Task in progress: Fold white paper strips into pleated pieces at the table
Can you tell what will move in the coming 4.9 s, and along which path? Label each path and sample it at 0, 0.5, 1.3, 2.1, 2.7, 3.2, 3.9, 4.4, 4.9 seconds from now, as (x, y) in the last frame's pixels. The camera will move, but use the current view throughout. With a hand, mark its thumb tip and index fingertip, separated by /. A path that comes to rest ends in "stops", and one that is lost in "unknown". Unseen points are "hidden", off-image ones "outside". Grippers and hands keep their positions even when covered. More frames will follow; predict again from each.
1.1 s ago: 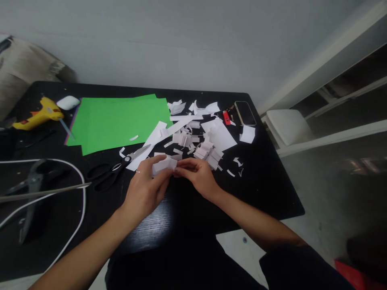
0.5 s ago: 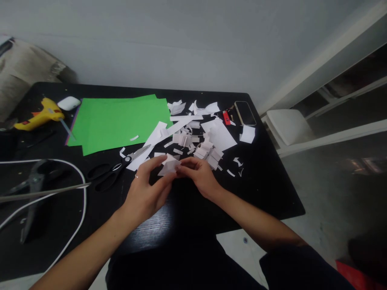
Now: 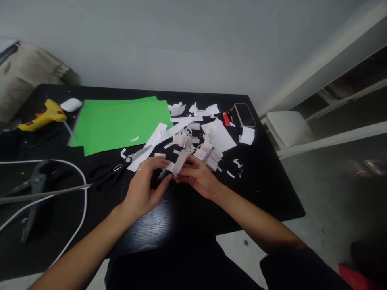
creased white paper strip: (175, 166) (170, 170) (174, 166) (174, 167) (174, 166) (172, 168) (172, 177) (176, 173) (173, 166)
right hand: (177, 171)/(182, 164) (174, 174)/(173, 171) (172, 177)/(173, 175) (172, 175)/(174, 170) (173, 175)/(173, 170) (172, 175)/(176, 167) (174, 174)/(176, 161) (174, 173)/(174, 161) (178, 171)/(174, 167)

